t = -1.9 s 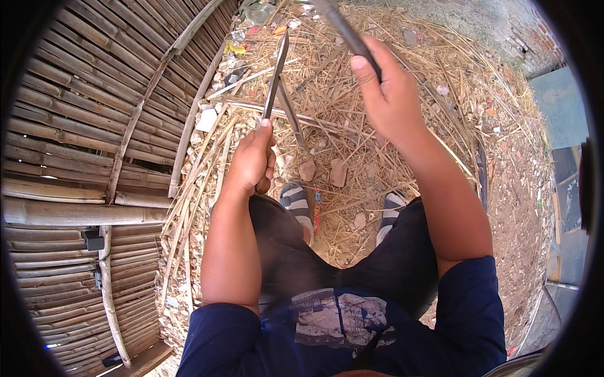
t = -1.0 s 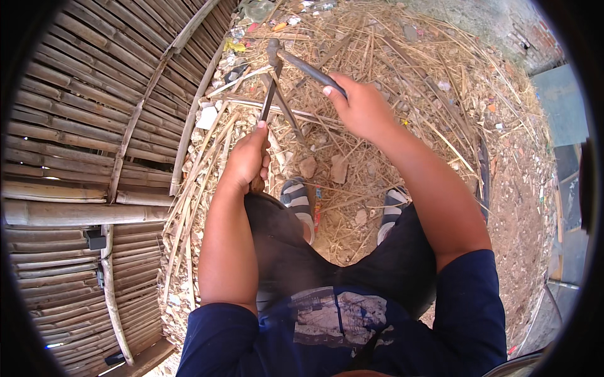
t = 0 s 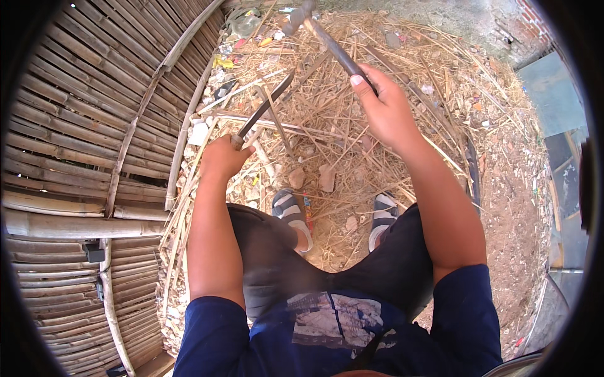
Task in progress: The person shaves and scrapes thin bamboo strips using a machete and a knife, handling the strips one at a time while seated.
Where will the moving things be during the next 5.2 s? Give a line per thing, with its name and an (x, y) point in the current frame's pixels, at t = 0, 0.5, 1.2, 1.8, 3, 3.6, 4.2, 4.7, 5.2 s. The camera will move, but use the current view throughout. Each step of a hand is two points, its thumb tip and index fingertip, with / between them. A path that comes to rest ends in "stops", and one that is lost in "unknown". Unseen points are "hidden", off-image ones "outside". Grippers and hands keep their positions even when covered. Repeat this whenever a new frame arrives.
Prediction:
machete with wooden handle: (263, 108) (258, 115) (259, 118) (263, 121) (272, 132) (272, 133) stops
hammer with dark handle: (335, 49) (307, 102) (301, 65) (303, 66) (307, 76) (311, 83) (320, 135) (303, 142) (321, 86)
wide bamboo slat: (276, 118) (270, 119) (270, 118) (269, 117) (269, 115) (267, 113) (264, 109) (263, 109) (266, 104)
left hand: (250, 150)/(233, 148) (246, 154)/(232, 153) (247, 154)/(235, 152) (251, 158)/(238, 156) (259, 166)/(247, 162) (259, 166)/(250, 163) (257, 167)/(255, 164) stops
right hand: (354, 78)/(352, 70) (322, 119)/(327, 112) (311, 99)/(317, 87) (312, 99)/(313, 90) (312, 105)/(315, 94) (315, 111)/(319, 102) (326, 146)/(331, 147) (312, 153)/(321, 155) (318, 113)/(324, 117)

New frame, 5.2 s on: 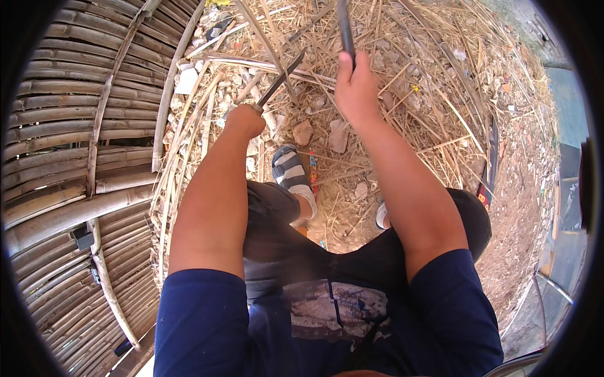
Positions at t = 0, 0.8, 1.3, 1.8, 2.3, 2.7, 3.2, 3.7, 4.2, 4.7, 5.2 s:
machete with wooden handle: (276, 85) (278, 98) (282, 92) (284, 96) (280, 103) (282, 98) (282, 104) (285, 112) (285, 110) (282, 104) (288, 93)
hammer with dark handle: (345, 28) (314, 88) (334, 40) (313, 94) (311, 92) (318, 62) (328, 98) (318, 106) (322, 85) (312, 86) (355, 75)
wide bamboo slat: (267, 45) (271, 63) (270, 51) (279, 49) (268, 55) (267, 54) (259, 60) (244, 76) (224, 130) (232, 117) (291, 98)
left hand: (257, 120)/(253, 118) (260, 125)/(258, 123) (258, 125)/(261, 121) (260, 124)/(260, 121) (261, 129)/(260, 126) (262, 131)/(262, 130) (261, 130)/(261, 129) (265, 136)/(263, 133) (273, 142)/(263, 146) (280, 130)/(265, 138) (279, 119)/(262, 125)
right hand: (339, 62)/(344, 67) (328, 99)/(336, 103) (337, 63)/(339, 71) (321, 109)/(329, 111) (324, 106)/(331, 109) (326, 89)/(333, 95) (335, 113)/(341, 120) (327, 120)/(333, 124) (329, 102)/(333, 111) (323, 103)/(328, 111) (355, 93)/(353, 104)

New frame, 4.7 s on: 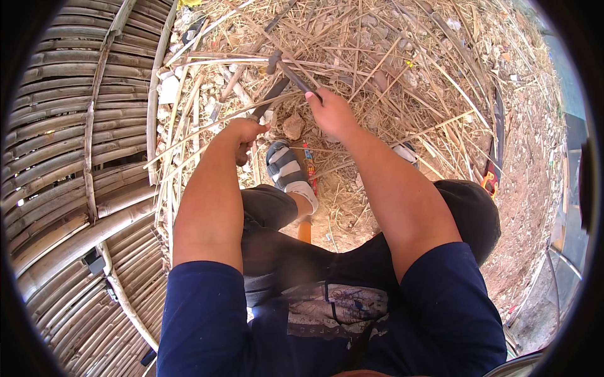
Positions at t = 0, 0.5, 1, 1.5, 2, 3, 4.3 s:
machete with wooden handle: (268, 100) (272, 88) (267, 55) (328, 45) (324, 48) (324, 53) outside
hammer with dark handle: (294, 78) (337, 60) (341, 11) (271, 58) (269, 66) (253, 73) (446, 25)
wide bamboo slat: (217, 123) (274, 93) (283, 69) (370, 32) (372, 38) (390, 31) (414, 101)
left hand: (269, 127)/(255, 137) (266, 116)/(249, 126) (254, 92)/(228, 98) (304, 107)/(285, 99) (290, 105)/(276, 100) (281, 114)/(255, 110) (290, 115)/(288, 102)
right hand: (310, 94)/(316, 101) (343, 79)/(343, 90) (361, 46)/(360, 60) (316, 141)/(333, 123) (314, 127)/(334, 108) (319, 133)/(336, 106) (344, 105)/(344, 88)

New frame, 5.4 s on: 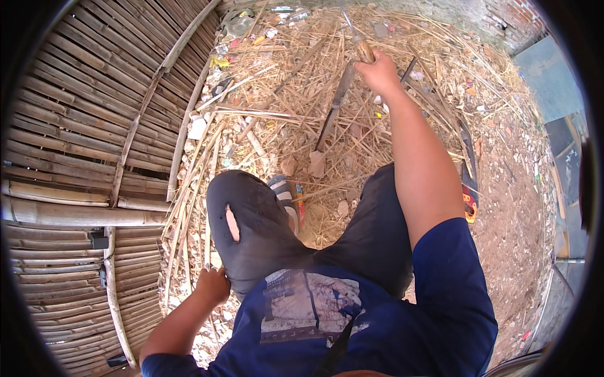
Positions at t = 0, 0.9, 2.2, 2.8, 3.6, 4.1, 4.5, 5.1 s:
machete with wooden handle: (355, 33) (398, 24) (480, 74) (450, 62) (406, 32) (419, 38) (425, 43) (435, 26)
long bamboo strip with node: (291, 75) (291, 75) (272, 94) (249, 93) (202, 112) (119, 48) (198, 67) (333, 80)
bunch of thin pale bamboo strips: (266, 114) (266, 114) (266, 114) (248, 111) (236, 122) (243, 125) (268, 136) (268, 136)
left hand: (224, 289)/(223, 285) (220, 263)/(223, 253) (243, 152)/(238, 144) (219, 138)/(213, 141) (122, 163)/(121, 172) (76, 147)/(81, 158) (117, 179)/(115, 183) (180, 181)/(176, 178)
right hand: (355, 65)/(358, 59) (395, 66)/(399, 64) (468, 94)/(472, 97) (439, 80)/(440, 81) (394, 70)/(398, 73) (407, 78)/(411, 82) (415, 88)/(418, 88) (398, 57)/(400, 62)

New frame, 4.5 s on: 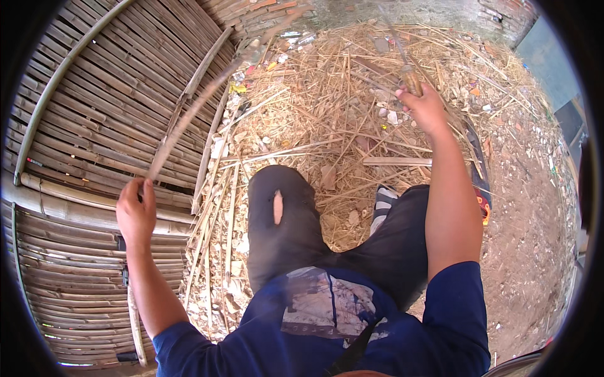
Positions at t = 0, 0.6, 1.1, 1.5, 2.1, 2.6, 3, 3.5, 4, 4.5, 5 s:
machete with wooden handle: (400, 49) (405, 30) (413, 21) (378, 7) (366, 16) (400, 28) (348, 46) (294, 76) (266, 106) (269, 128) (278, 110)
long bamboo strip with node: (208, 94) (316, 96) (334, 84) (335, 80) (329, 91) (267, 89) (240, 108) (218, 121) (219, 122) (229, 122) (226, 121)
left hand: (147, 180)/(144, 184) (199, 187)/(196, 184) (237, 166)/(225, 150) (258, 92)/(255, 77) (345, 29)/(353, 26) (220, 45)/(222, 43) (136, 100)/(159, 77) (126, 122)/(143, 103) (124, 144)/(155, 111) (145, 125)/(175, 112) (139, 135)/(167, 116)
right hand: (397, 92)/(402, 92) (376, 66)/(380, 71) (370, 50)/(376, 53) (344, 54)/(355, 51) (348, 72)/(351, 57) (379, 73)/(383, 68) (358, 99)/(366, 93) (317, 124)/(330, 115) (288, 152)/(297, 145) (292, 162)/(300, 150) (297, 155)/(303, 147)

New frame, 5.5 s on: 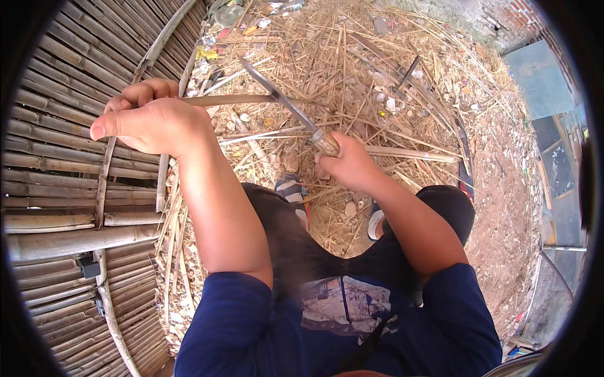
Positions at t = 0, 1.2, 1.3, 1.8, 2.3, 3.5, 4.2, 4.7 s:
machete with wooden handle: (291, 107) (286, 100) (292, 92) (282, 105) (285, 120) (292, 105) (296, 74) (282, 108)
left hand: (87, 144)/(131, 103) (89, 148)/(135, 109) (91, 138)/(135, 104) (93, 136)/(133, 103) (96, 125)/(143, 92) (92, 126)/(140, 94) (101, 106)/(148, 92) (98, 110)/(141, 99)
right hand: (318, 157)/(322, 147) (315, 156)/(319, 145) (315, 152)/(320, 143) (314, 155)/(318, 141) (322, 159)/(325, 146) (321, 149)/(327, 134) (315, 144)/(321, 133) (313, 157)/(316, 137)

